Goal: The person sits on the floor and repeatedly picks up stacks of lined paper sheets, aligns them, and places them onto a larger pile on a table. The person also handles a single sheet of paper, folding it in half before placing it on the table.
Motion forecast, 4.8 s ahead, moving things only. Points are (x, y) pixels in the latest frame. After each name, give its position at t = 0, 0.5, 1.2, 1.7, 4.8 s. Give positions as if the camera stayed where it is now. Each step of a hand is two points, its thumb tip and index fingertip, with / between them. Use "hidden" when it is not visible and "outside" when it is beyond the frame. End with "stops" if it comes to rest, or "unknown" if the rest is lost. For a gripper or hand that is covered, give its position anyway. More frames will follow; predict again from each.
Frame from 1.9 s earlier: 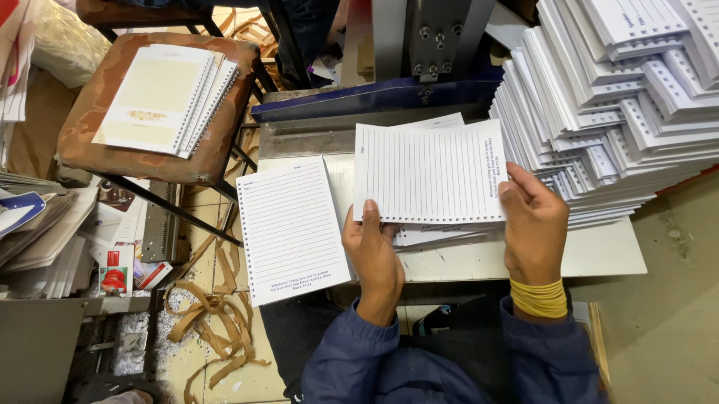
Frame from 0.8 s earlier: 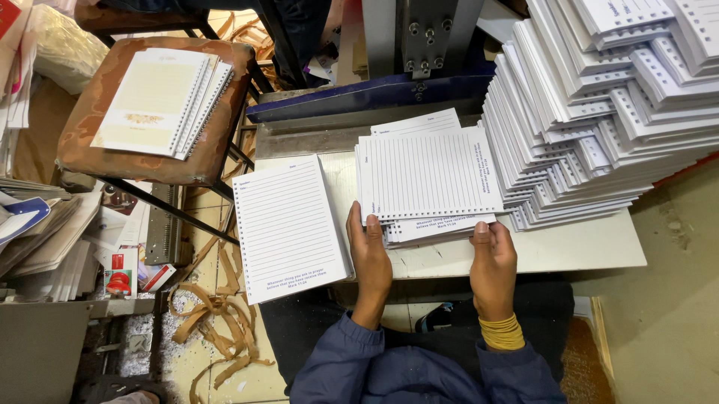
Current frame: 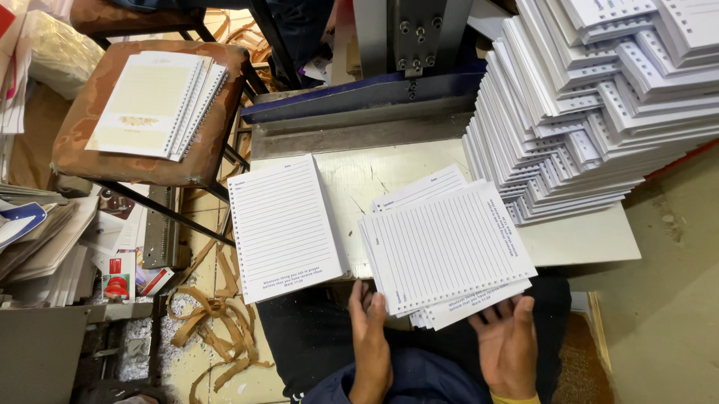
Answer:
staggered bundle of punched lined sheets: (445, 247) (446, 248) (472, 302) (481, 310) (484, 321)
left hand: (376, 303)/(361, 286) (412, 300)/(382, 280) (399, 313)/(401, 290) (379, 296)/(410, 295) (480, 270)/(498, 265)
right hand: (533, 308)/(511, 279) (483, 281)/(497, 257) (516, 333)/(529, 298) (537, 326)/(532, 291) unknown

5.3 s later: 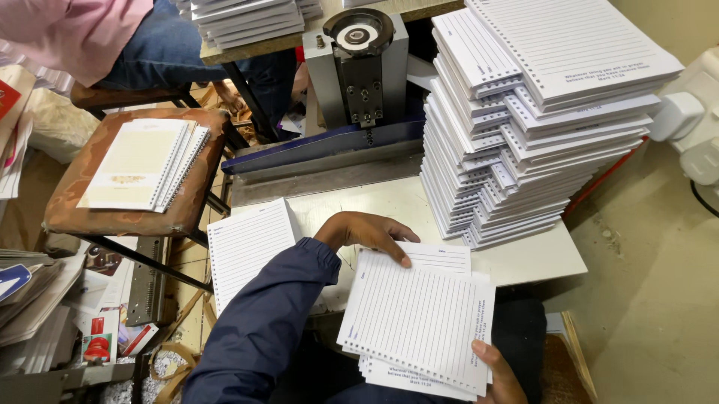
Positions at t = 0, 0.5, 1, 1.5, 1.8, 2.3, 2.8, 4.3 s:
staggered bundle of punched lined sheets: (418, 320) (413, 328) (405, 323) (411, 333) (465, 295) outside outside outside
left hand: (409, 267)/(421, 257) (371, 401)/(377, 381) (374, 358)/(353, 344) (381, 377)/(353, 349) (411, 345)/(386, 282) outside outside (526, 52)/(537, 16)
right hand: (477, 348)/(452, 329) (458, 369)/(441, 347) (484, 346)/(446, 323) (468, 350)/(454, 318) (563, 336)/(547, 284) outside outside (621, 34)/(618, 4)

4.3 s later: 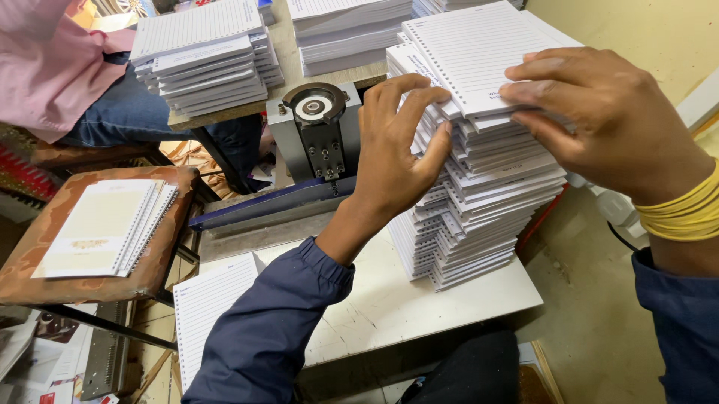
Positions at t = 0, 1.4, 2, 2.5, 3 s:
staggered bundle of punched lined sheets: (483, 58) (500, 56) stops
thick stack of punched lined sheets: (213, 314) (213, 314) (213, 314) (213, 314) (194, 349)
left hand: (445, 133)/(449, 107) (396, 104)/(380, 92) (405, 132)/(383, 120) (261, 373)/(240, 353) (213, 393)/(211, 384)
right hand: (515, 120)/(507, 99) (664, 66)/(581, 90) (629, 86)/(596, 74) (208, 246)/(205, 212) outside/(8, 244)

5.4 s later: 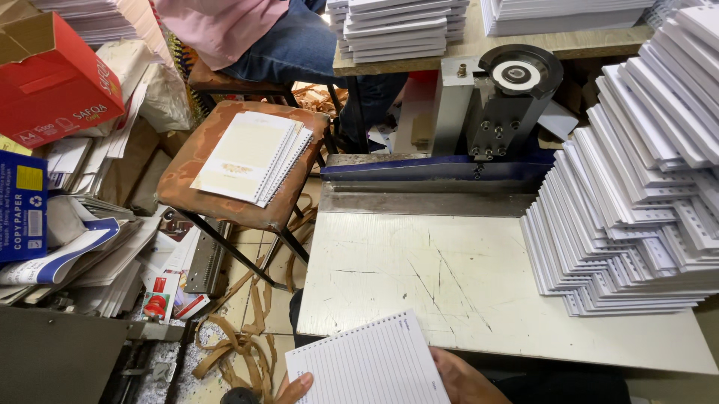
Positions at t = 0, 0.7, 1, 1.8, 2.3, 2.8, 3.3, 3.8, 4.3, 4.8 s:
thick stack of punched lined sheets: (365, 370) (405, 287) (404, 283) (409, 280) (416, 276) (417, 276) (417, 279) (418, 271) (417, 273) (411, 279)
right hand: (443, 361)/(417, 360) (445, 331)/(460, 259) (450, 327)/(458, 253) (445, 321)/(470, 251) (447, 319)/(482, 256) (447, 315)/(476, 252) (455, 319)/(479, 238) (462, 312)/(458, 235) (435, 323)/(415, 230) (452, 322)/(424, 245)

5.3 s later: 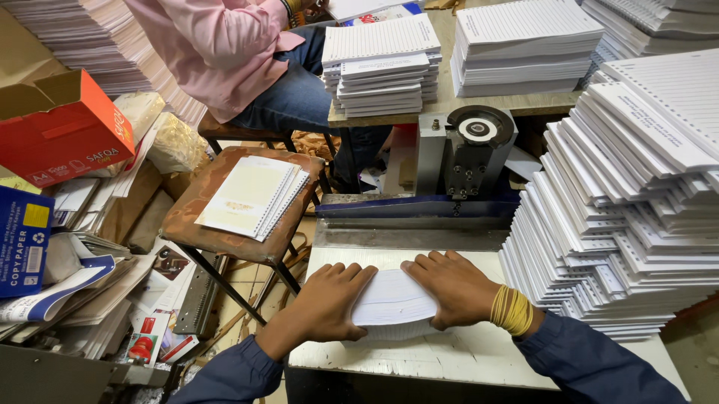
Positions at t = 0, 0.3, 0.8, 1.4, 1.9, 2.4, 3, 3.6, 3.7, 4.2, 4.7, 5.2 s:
thick stack of punched lined sheets: (393, 302) (396, 303) (405, 302) (408, 299) (408, 300) (410, 299) (381, 330) (383, 310) (388, 305) (387, 306) (378, 303) (376, 299)
left hand: (366, 344)/(374, 274) (370, 346)/(378, 276) (386, 342)/(383, 288) (392, 339)/(387, 284) (398, 339)/(393, 283) (396, 339)/(394, 287) (371, 339)/(361, 312) (367, 321)/(371, 322) (373, 314)/(376, 317) (343, 287)/(331, 280) (397, 309)/(391, 295) (390, 300)/(394, 300)
right hand: (433, 334)/(404, 273) (436, 334)/(407, 273) (438, 334)/(409, 274) (436, 333)/(409, 272) (436, 333)/(408, 273) (436, 335)/(410, 273) (452, 319)/(455, 279) (426, 346)/(423, 336) (433, 336)/(428, 324) (427, 346)/(429, 330) (413, 360)/(439, 379) (412, 362)/(427, 375)

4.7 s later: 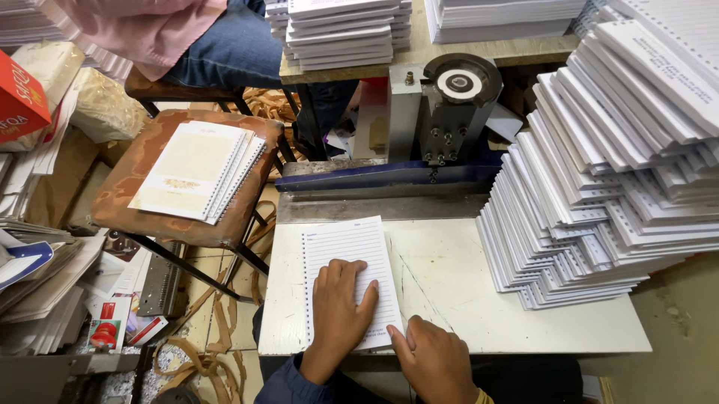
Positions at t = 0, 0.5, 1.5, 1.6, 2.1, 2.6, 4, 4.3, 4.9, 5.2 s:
left hand: (372, 290)/(365, 275) (364, 283)/(368, 282) (353, 280)/(361, 293) (353, 280)/(358, 292) (346, 279)/(352, 296) (348, 279)/(355, 295) (379, 299)/(347, 285) (361, 303)/(368, 298) (384, 307)/(362, 304) (385, 307)/(362, 304)
right hand: (390, 339)/(417, 356) (389, 343)/(406, 355) (387, 352)/(412, 365) stops

